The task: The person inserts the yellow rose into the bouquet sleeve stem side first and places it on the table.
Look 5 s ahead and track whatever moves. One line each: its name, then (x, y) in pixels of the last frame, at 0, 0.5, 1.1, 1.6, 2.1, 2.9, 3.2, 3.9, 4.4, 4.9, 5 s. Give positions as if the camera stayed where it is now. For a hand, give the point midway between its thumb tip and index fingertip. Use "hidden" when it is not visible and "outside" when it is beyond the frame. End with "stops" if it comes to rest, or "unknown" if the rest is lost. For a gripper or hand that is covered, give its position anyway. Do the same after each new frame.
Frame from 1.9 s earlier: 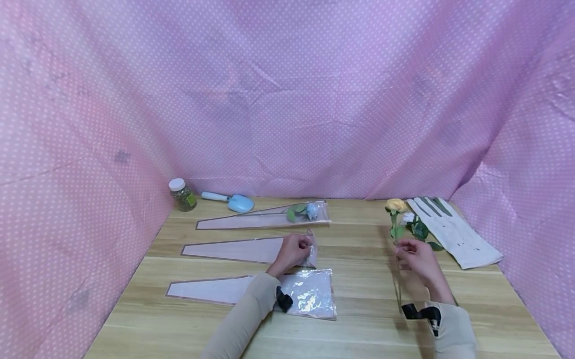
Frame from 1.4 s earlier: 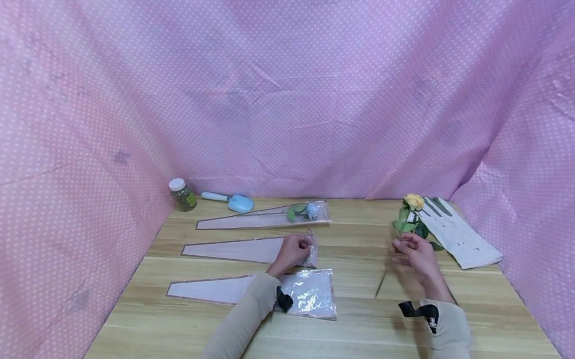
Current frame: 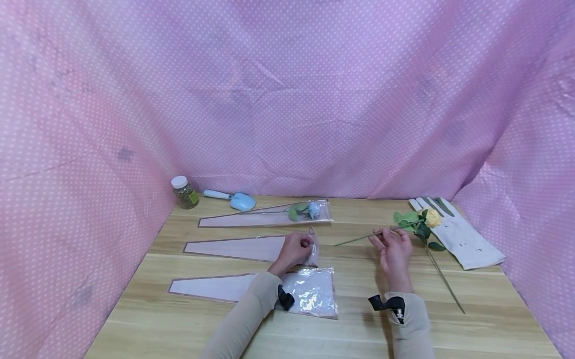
yellow rose: (398, 228) (382, 226) (379, 223) (375, 223) (371, 227) (360, 229) (357, 230) (354, 229) stops
left hand: (311, 250) (310, 249) (311, 248) (314, 247) (317, 246) (322, 243) (324, 243) stops
right hand: (388, 230) (372, 227) (369, 225) (365, 226) (360, 230) (350, 232) stops

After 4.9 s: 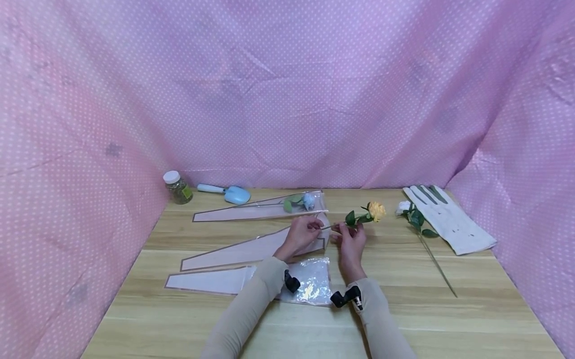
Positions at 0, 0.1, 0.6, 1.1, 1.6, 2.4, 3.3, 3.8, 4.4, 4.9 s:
yellow rose: (347, 223) (347, 223) (343, 225) (338, 226) (338, 227) (329, 228) (328, 229) (327, 229) stops
left hand: (320, 231) (320, 231) (320, 230) (321, 229) (320, 229) (323, 229) (330, 229) (331, 224) (316, 231) (314, 235)
right hand: (344, 222) (344, 221) (339, 224) (336, 223) (347, 222) (336, 223) (330, 226) (330, 224) (332, 222) (334, 221)

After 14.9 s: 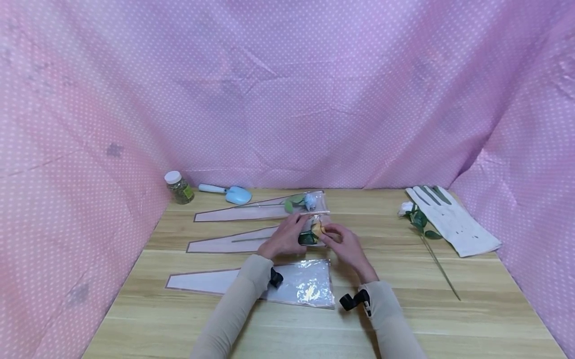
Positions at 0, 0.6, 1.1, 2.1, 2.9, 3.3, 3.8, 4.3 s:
left hand: (308, 233) (306, 234) (304, 233) (302, 232) (302, 235) (297, 243) (296, 264) (298, 278)
right hand: (320, 233) (316, 236) (320, 237) (329, 238) (334, 236) (335, 248) (331, 270) (327, 288)

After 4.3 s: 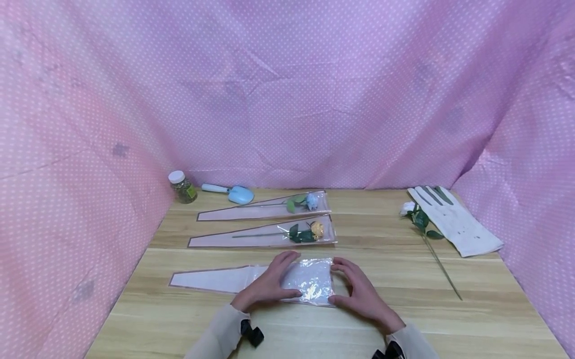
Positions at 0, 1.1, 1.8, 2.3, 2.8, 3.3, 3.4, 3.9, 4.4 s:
left hand: (299, 277) (303, 286) (303, 286) (304, 286) (310, 286) (311, 278) (310, 273) (309, 263) (306, 266)
right hand: (328, 286) (324, 279) (324, 274) (327, 263) (330, 259) (328, 253) (327, 252) (324, 252) (321, 253)

